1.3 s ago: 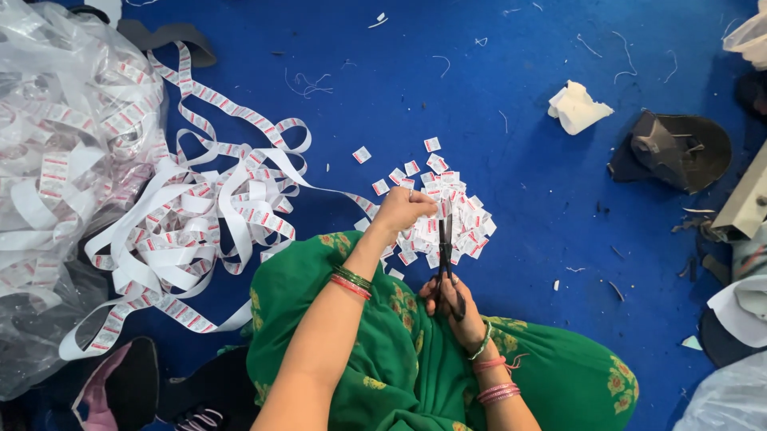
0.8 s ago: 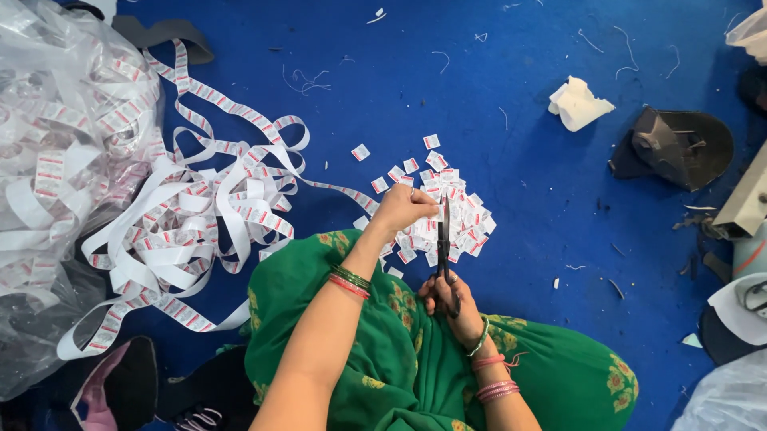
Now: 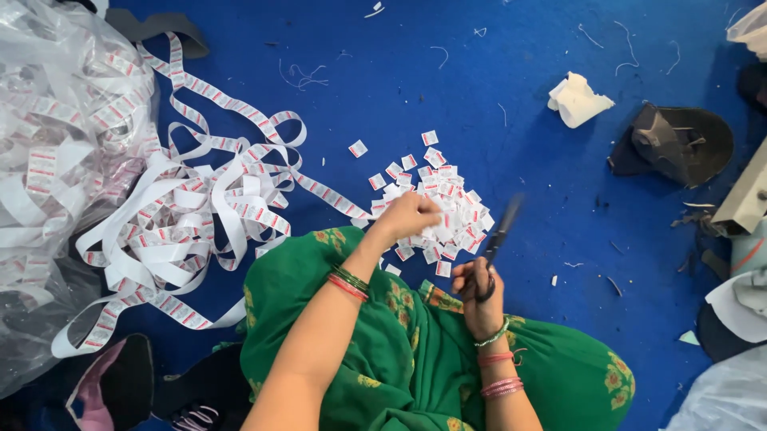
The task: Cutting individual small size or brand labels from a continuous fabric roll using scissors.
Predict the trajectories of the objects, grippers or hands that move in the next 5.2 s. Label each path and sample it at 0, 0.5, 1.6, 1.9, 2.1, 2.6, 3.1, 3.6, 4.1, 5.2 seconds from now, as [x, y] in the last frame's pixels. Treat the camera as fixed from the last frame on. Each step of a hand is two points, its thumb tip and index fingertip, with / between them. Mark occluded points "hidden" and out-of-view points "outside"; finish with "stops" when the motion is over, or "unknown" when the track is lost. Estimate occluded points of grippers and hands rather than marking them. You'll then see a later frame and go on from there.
black scissors: [493, 249] [440, 256] [443, 255] [443, 256] [451, 255] [466, 253] [443, 256] [508, 253] [448, 257] [458, 257]
white label ribbon with red print: [339, 202] [340, 201] [343, 199] [342, 197] [341, 201] [338, 198] [336, 201] [332, 190] [330, 189] [331, 196]
left hand: [441, 230]/[439, 230] [434, 209]/[433, 205] [434, 204]/[433, 203] [435, 209]/[433, 206] [438, 221]/[437, 216] [438, 207]/[438, 206] [434, 208]/[434, 205] [442, 252]/[438, 251] [438, 210]/[439, 208] [438, 205]/[439, 202]
right hand: [480, 261]/[467, 268] [437, 280]/[430, 288] [448, 273]/[429, 283] [435, 281]/[431, 287] [443, 276]/[437, 283] [473, 268]/[451, 275] [435, 283]/[434, 289] [482, 264]/[477, 267] [451, 278]/[434, 285] [468, 272]/[442, 284]

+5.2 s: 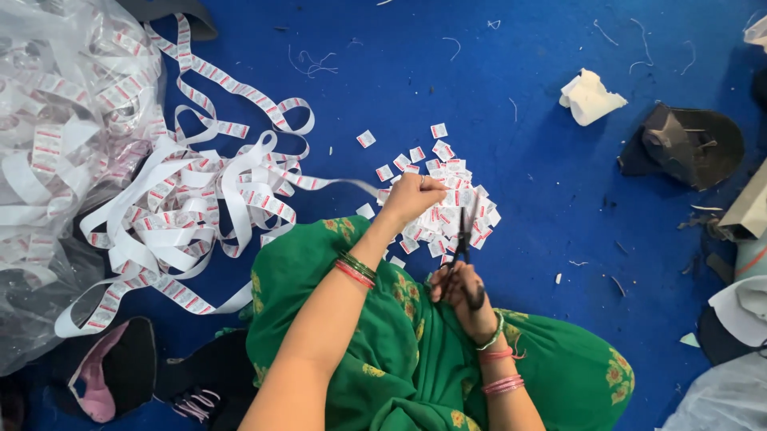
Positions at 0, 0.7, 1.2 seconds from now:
left hand: [444, 195]/[445, 191] [447, 223]/[448, 219] [447, 197]/[446, 197]

